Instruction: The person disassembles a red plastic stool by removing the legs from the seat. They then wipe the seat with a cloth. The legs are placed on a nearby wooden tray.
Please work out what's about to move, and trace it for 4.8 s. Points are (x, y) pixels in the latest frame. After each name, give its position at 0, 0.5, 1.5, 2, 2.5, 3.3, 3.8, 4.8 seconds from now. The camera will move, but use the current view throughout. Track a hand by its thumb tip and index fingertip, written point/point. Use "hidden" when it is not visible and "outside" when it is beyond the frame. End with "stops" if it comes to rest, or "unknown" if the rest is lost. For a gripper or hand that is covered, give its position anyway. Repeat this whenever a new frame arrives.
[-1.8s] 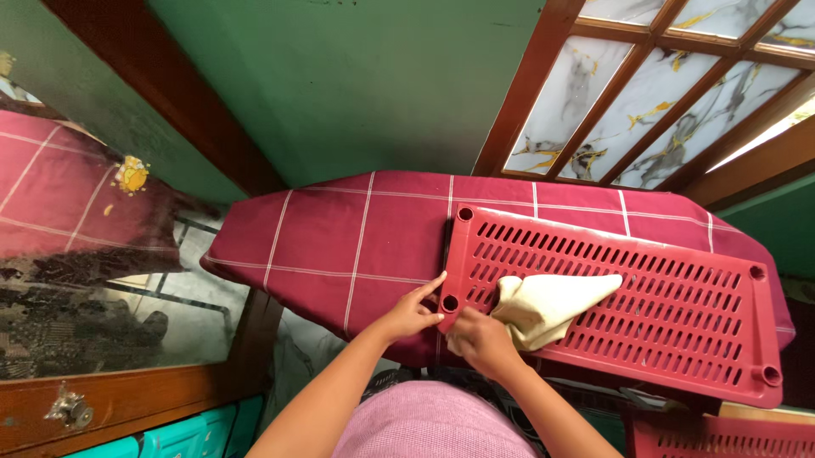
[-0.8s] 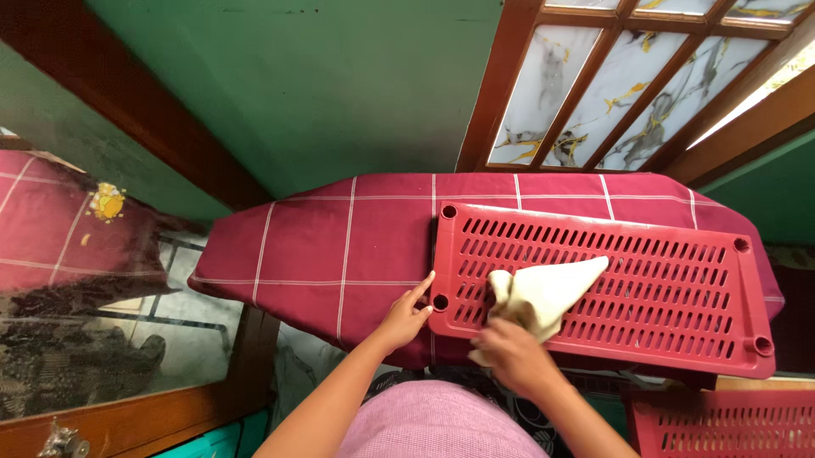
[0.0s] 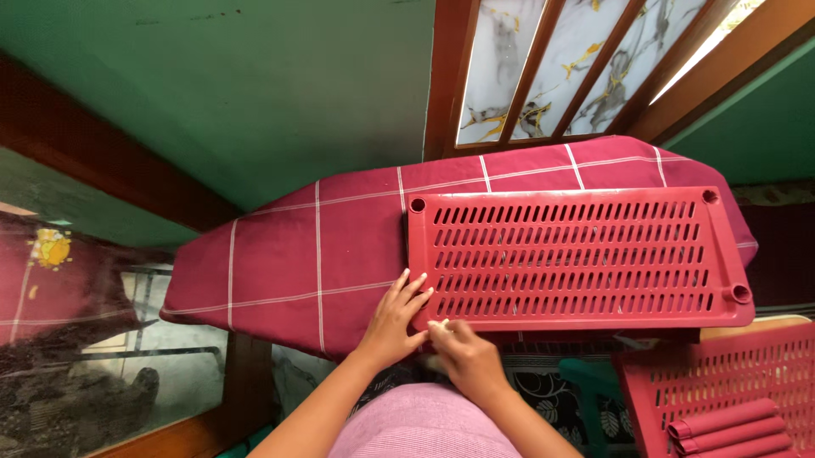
red slotted plastic seat panel: (573, 258) (572, 260) (582, 265) (588, 264) (590, 256) (588, 257) (580, 239) (570, 239)
pale yellow cloth: (438, 341) (495, 358) (530, 334) (554, 383) (540, 366) (564, 372) (603, 303) (615, 345)
left hand: (431, 335)/(433, 290) (430, 339)/(429, 322) (473, 344)/(472, 327) (508, 336)/(504, 323) (540, 330)/(538, 315) (571, 330)/(567, 316) (561, 310)/(556, 298) (620, 303)/(620, 292)
right hand: (432, 354)/(432, 322) (493, 347)/(490, 326) (522, 341)/(522, 326) (558, 343)/(550, 324) (549, 332)/(545, 315) (581, 332)/(578, 319) (605, 309)/(601, 297) (640, 301)/(641, 292)

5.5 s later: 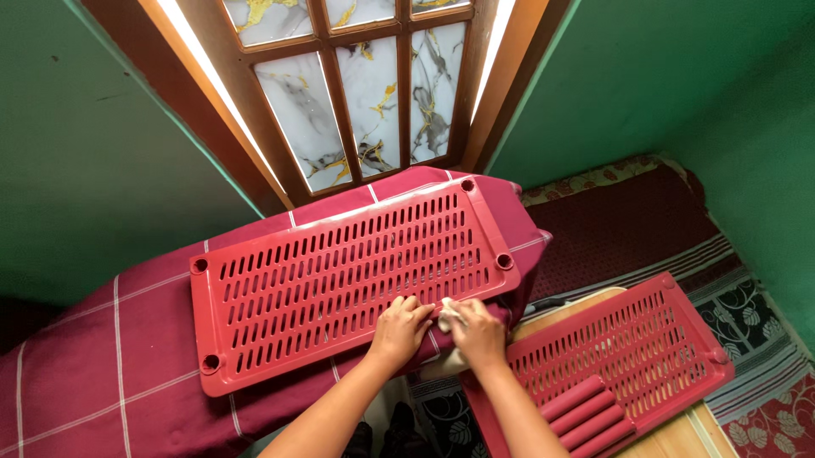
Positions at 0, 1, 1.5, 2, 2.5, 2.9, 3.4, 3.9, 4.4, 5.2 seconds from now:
red slotted plastic seat panel: (352, 279) (331, 285) (323, 284) (280, 304) (282, 308) (279, 304) (280, 309) stops
pale yellow cloth: (446, 346) (478, 337) (483, 332) (457, 344) (456, 355) (446, 350) (440, 348) (482, 346) (479, 244) (482, 253)
left hand: (428, 321)/(431, 306) (409, 324)/(410, 310) (397, 329)/(400, 313) (357, 355)/(360, 338) (415, 337)/(415, 318) (414, 335)/(414, 318) (412, 337)/(415, 320) (413, 335)/(414, 320) (425, 336)/(416, 307) (438, 335)/(429, 290)
right hand: (449, 315)/(451, 305) (490, 292)/(490, 282) (491, 289)/(496, 281) (462, 306)/(467, 302) (442, 315)/(443, 283) (447, 292)/(446, 293) (441, 292)/(442, 284) (485, 305)/(475, 295) (498, 234)/(483, 205) (430, 272)/(427, 263)

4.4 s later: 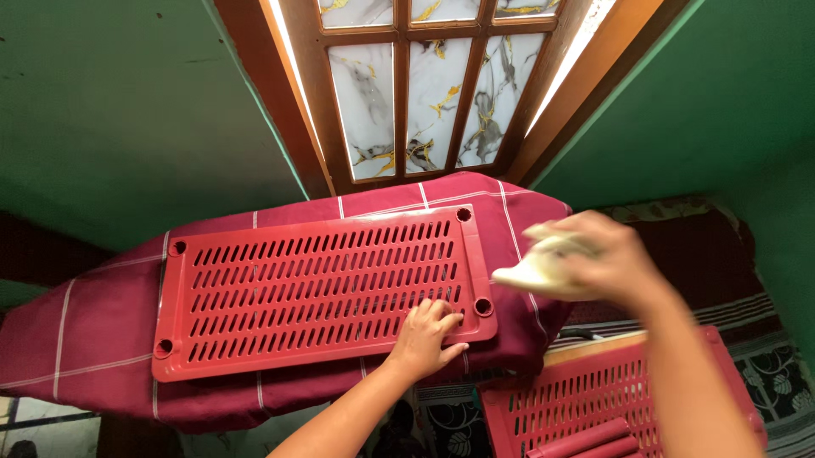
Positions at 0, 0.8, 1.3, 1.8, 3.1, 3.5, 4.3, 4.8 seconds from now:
pale yellow cloth: (545, 270) (538, 277) (538, 277) (539, 276) (510, 283) (512, 280) (504, 277) (507, 273)
left hand: (464, 349)/(459, 317) (474, 349)/(472, 302) (472, 348)/(472, 304) (475, 350)/(473, 305) (460, 355)/(464, 302) (440, 348)/(449, 279) stops
right hand: (568, 263)/(557, 230) (478, 285)/(477, 274) (482, 293)/(481, 278) (480, 270)/(479, 262) (471, 237)/(471, 220) (477, 234)/(469, 225) (463, 222)/(465, 217) (470, 221)/(479, 209)

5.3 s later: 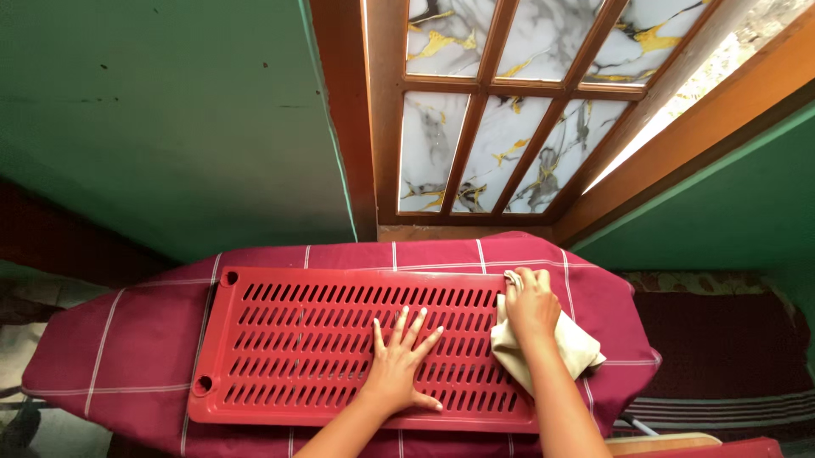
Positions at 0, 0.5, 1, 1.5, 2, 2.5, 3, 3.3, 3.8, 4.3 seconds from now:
pale yellow cloth: (548, 343) (537, 338) (535, 344) (514, 332) (456, 325) (465, 325) (412, 332) (425, 328) (392, 329) (401, 322)
left hand: (442, 419)/(443, 330) (438, 416)/(438, 329) (438, 420)/(436, 333) (336, 407)/(343, 322) (310, 412)/(314, 325) (311, 413)/(314, 326) (313, 410)/(313, 326) (315, 412)/(317, 325) (311, 411)/(308, 325) (263, 397)/(243, 312)
right hand: (512, 281)/(520, 276) (457, 298)/(451, 284) (460, 301)/(455, 284) (459, 297)/(454, 281) (378, 300)/(371, 282) (417, 293)/(413, 279) (331, 304)/(321, 284) (371, 295)/(368, 280) (309, 302)/(294, 281) (328, 292)/(321, 273)

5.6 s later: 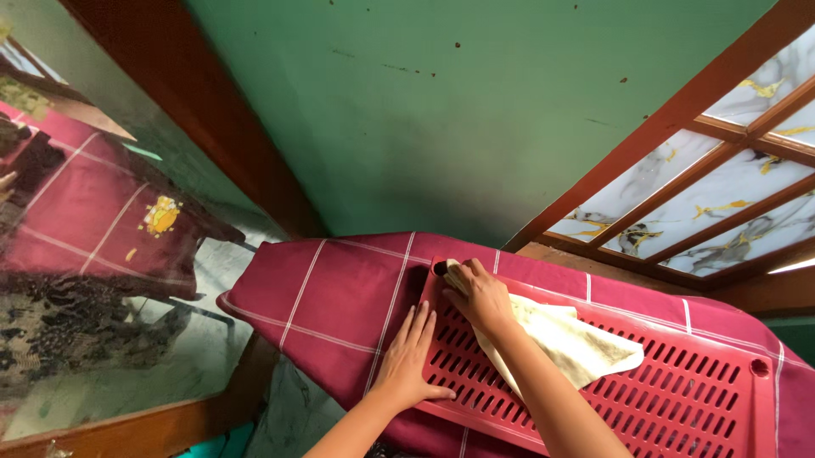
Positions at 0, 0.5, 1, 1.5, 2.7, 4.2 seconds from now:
pale yellow cloth: (563, 343) (559, 342) (559, 340) (561, 347) (535, 368) (550, 358)
left hand: (451, 401)/(430, 310) (448, 396)/(424, 306) (447, 396)/(424, 305) (444, 405)/(424, 308) (425, 420)/(419, 318) (437, 425)/(418, 322)
right hand: (451, 290)/(456, 266) (456, 315)/(437, 305) (451, 310)/(436, 304) (451, 301)/(441, 291) (429, 401)/(417, 392) (460, 339)/(455, 326)

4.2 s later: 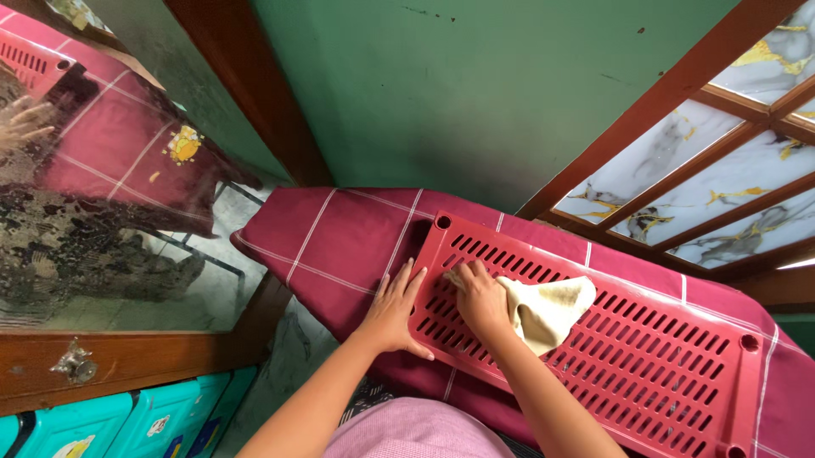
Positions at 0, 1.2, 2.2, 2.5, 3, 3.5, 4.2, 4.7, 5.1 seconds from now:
pale yellow cloth: (545, 310) (546, 308) (547, 305) (562, 295) (552, 302) (548, 296) (567, 291) (566, 290) (552, 301)
left hand: (430, 362)/(421, 267) (436, 366)/(430, 273) stops
right hand: (459, 288)/(456, 275) (467, 300)/(453, 294) (467, 282)/(449, 270) (489, 236)/(494, 229) (464, 263)/(461, 250) (471, 272)/(460, 259) (505, 238)/(508, 237) (508, 239)/(513, 236) (482, 281)/(474, 275)

